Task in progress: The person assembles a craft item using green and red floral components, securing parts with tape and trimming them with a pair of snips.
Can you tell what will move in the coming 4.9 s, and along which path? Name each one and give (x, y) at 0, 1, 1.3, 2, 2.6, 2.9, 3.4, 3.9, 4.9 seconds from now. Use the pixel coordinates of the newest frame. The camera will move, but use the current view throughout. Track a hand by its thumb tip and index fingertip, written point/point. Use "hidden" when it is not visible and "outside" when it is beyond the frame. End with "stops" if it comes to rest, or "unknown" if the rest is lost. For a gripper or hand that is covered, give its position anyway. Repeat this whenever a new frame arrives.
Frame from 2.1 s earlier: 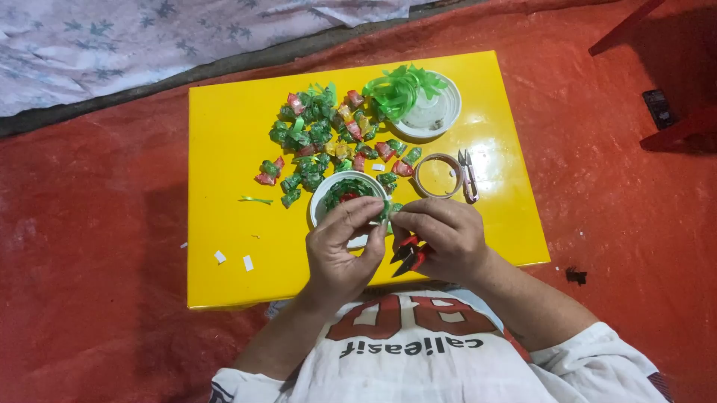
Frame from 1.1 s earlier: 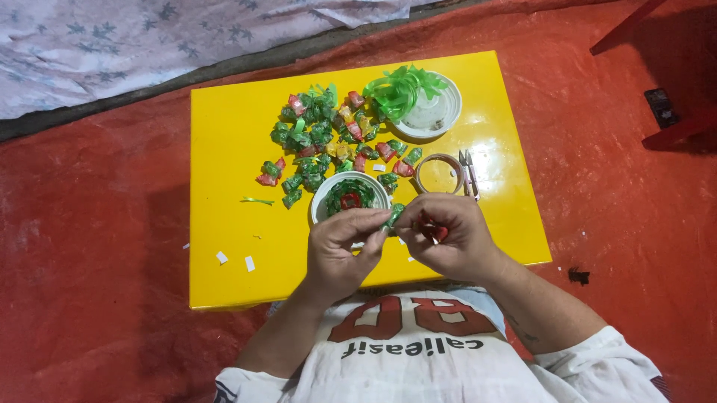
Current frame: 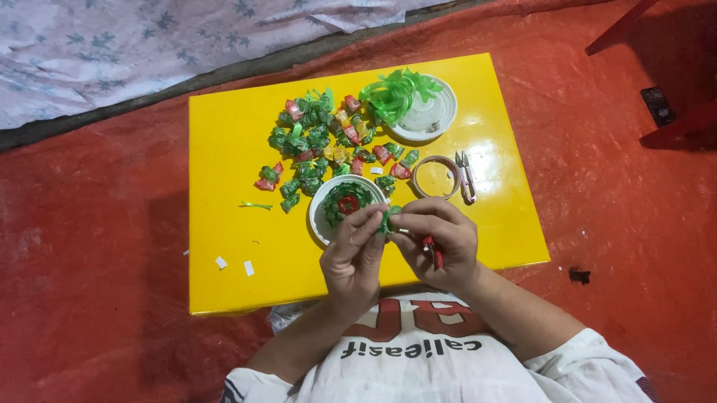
red-handled snips: (434, 251) (433, 242) (434, 237) (433, 214) (434, 224) (450, 224) (443, 225) (449, 218) (423, 240)
green plastic flower piece: (389, 219) (394, 217) (389, 220) (388, 232) (385, 218) (391, 218) (390, 220) (392, 234) (390, 225)
left hand: (379, 239)/(380, 213) (393, 231)/(391, 217) (391, 242)/(384, 231) (391, 249)/(378, 234) (375, 237)/(357, 197) (381, 235)/(380, 223) (383, 231)/(388, 224) (377, 222)/(381, 237) (376, 219)/(379, 231)
right hand: (394, 231)/(389, 218) (407, 225)/(397, 226) (404, 223)/(396, 225) (398, 229)/(391, 226) (387, 228)/(387, 207) (402, 222)/(401, 206) (399, 227)/(395, 214) (411, 238)/(405, 228) (402, 218)/(399, 237)

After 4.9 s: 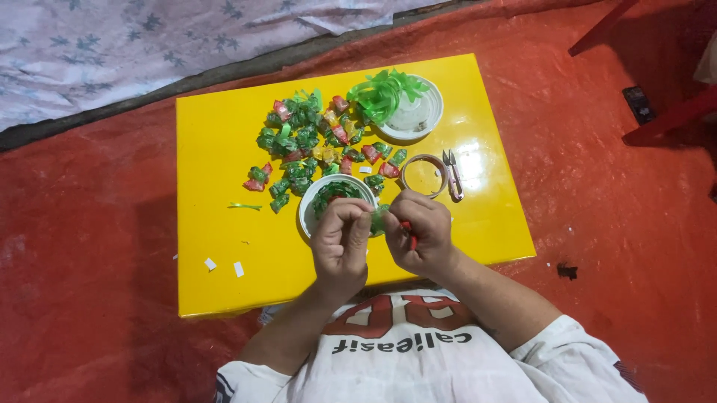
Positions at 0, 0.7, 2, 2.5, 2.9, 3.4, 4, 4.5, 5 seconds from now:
red-handled snips: (410, 235) (453, 263) (438, 231) (433, 220) (432, 221) (429, 245) (443, 263) (435, 288) (435, 231)
green plastic flower piece: (378, 221) (402, 246) (375, 228) (381, 225) (380, 226) (383, 252) (391, 258) (388, 240) (389, 226)
left hand: (363, 215)/(366, 227) (226, 187)/(237, 186) (381, 239)/(373, 206) (363, 232)/(380, 212) (383, 235)/(381, 223) (387, 265)/(378, 252) (391, 277)/(378, 283) (373, 251)/(378, 238) (377, 250)/(384, 236)
right hand: (388, 214)/(386, 233) (418, 248)/(405, 263) (404, 209)/(393, 198) (393, 228)/(385, 225) (394, 224)/(388, 222) (398, 242)/(390, 244) (409, 251)/(401, 250) (407, 255)/(399, 252) (401, 232)/(387, 237)

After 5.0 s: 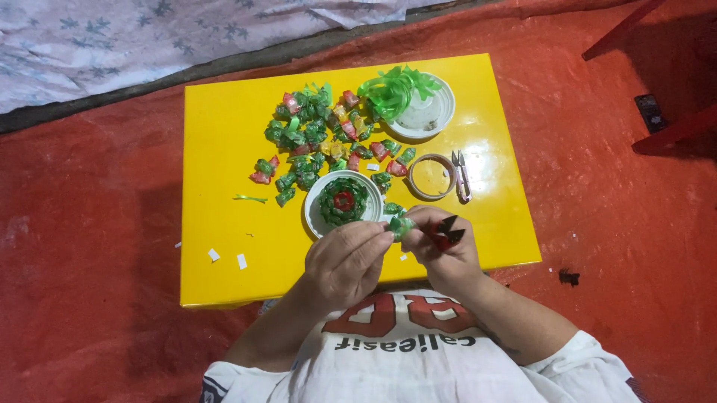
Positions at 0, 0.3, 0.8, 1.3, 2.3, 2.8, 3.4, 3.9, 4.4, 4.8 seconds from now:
red-handled snips: (445, 234) (437, 246) (436, 253) (435, 241) (435, 243) (442, 243) (444, 216) (447, 212) (435, 251) (434, 257)
left hand: (385, 250)/(394, 237) (384, 235)/(392, 219) (375, 224)/(394, 218) (379, 226)/(392, 216) (385, 224)/(397, 209) (386, 226)/(397, 218) (389, 229)/(399, 225) (399, 240)/(401, 219) (388, 223)/(397, 217) (383, 219)/(395, 225)
right hand: (410, 233)/(395, 237) (408, 230)/(401, 243) (409, 234)/(404, 252) (407, 229)/(401, 242) (410, 229)/(409, 243) (414, 233)/(413, 248) (417, 225)/(412, 236) (417, 224)/(409, 231) (408, 236)/(405, 244) (404, 243)/(403, 248)

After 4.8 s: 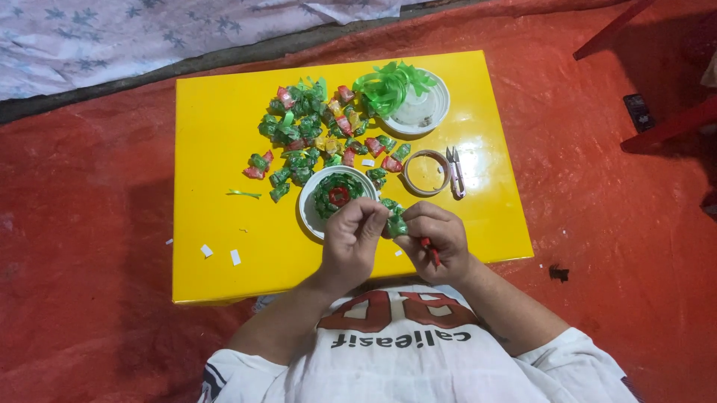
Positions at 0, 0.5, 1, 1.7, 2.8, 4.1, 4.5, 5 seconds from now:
red-handled snips: (430, 251) (438, 242) (428, 241) (427, 258) (415, 251) (423, 246) (412, 248) (473, 188)
green plastic flower piece: (395, 225) (406, 213) (388, 212) (385, 213) (388, 208) (397, 246) (398, 239) (373, 212)
left hand: (380, 213)/(391, 220) (390, 223)/(393, 196) (386, 221)/(398, 200) (380, 223)/(391, 197) (385, 220)/(394, 188) (397, 257)/(396, 231) (398, 251)/(388, 253) (371, 220)/(376, 233)
right hand: (401, 237)/(399, 242) (412, 222)/(410, 226) (397, 227)/(385, 223) (406, 233)/(396, 215) (398, 223)/(395, 217) (398, 245)/(395, 243) (406, 245)/(403, 239) (458, 180)/(435, 197)

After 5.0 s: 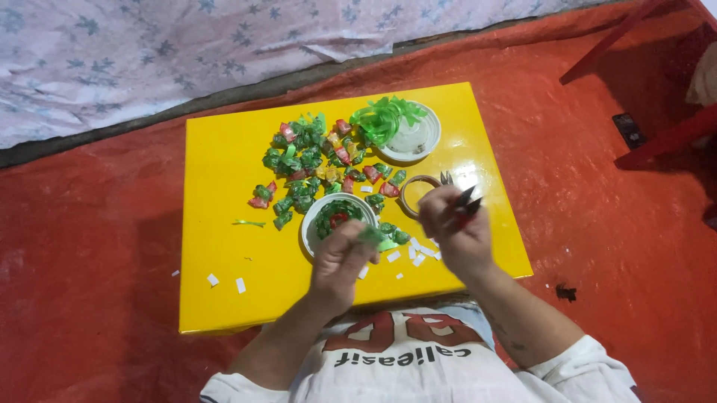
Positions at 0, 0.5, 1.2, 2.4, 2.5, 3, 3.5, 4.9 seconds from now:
red-handled snips: (462, 210) (440, 263) (422, 251) (424, 237) (421, 240) (430, 230) (415, 235) (451, 151)
green plastic flower piece: (371, 236) (360, 230) (370, 232) (379, 233) (378, 233) (375, 234) (374, 229) (431, 154)
left hand: (369, 243)/(374, 256) (355, 237)/(365, 247) (369, 244)/(371, 260) (379, 244)/(372, 257) (379, 247)/(374, 256) (368, 240)/(370, 257) (377, 243)/(371, 249) (268, 189)/(268, 178)
right hand: (447, 203)/(428, 220) (410, 258)/(392, 242) (397, 234)/(380, 226) (399, 233)/(379, 225) (399, 236)/(381, 227) (397, 227)/(380, 224) (393, 232)/(377, 217) (436, 160)/(440, 158)

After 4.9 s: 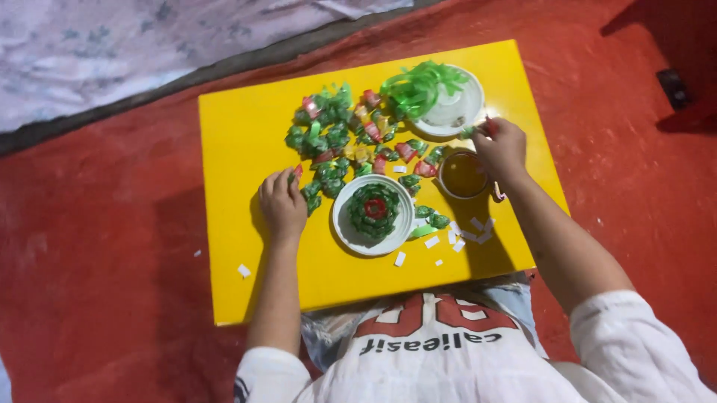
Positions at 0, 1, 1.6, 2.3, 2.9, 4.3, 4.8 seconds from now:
red-handled snips: (490, 127) (451, 186) (375, 230) (362, 167) (379, 221) (403, 268) (396, 266)
green plastic flower piece: (468, 132) (454, 126) stops
green plastic flower piece: hidden (286, 200) (354, 228) (332, 217) (351, 239) (383, 249) (383, 249)
red plastic flower piece: hidden (277, 201) (328, 207) (298, 208) (268, 209) stops
red plastic flower piece: (297, 172) (296, 211) (345, 219) (333, 217) (323, 216) stops
left hand: (292, 182)/(291, 171) (280, 206)/(279, 194) (331, 212)/(329, 205) (325, 230)/(323, 206) (342, 237)/(340, 223) (376, 267)/(376, 259) (381, 272)/(381, 264)
right hand: (472, 138)/(476, 135) (426, 188)/(422, 179) (360, 246)/(345, 206) (344, 185)/(344, 178) (340, 251)/(334, 227) (414, 281)/(396, 243) (413, 280)/(391, 247)

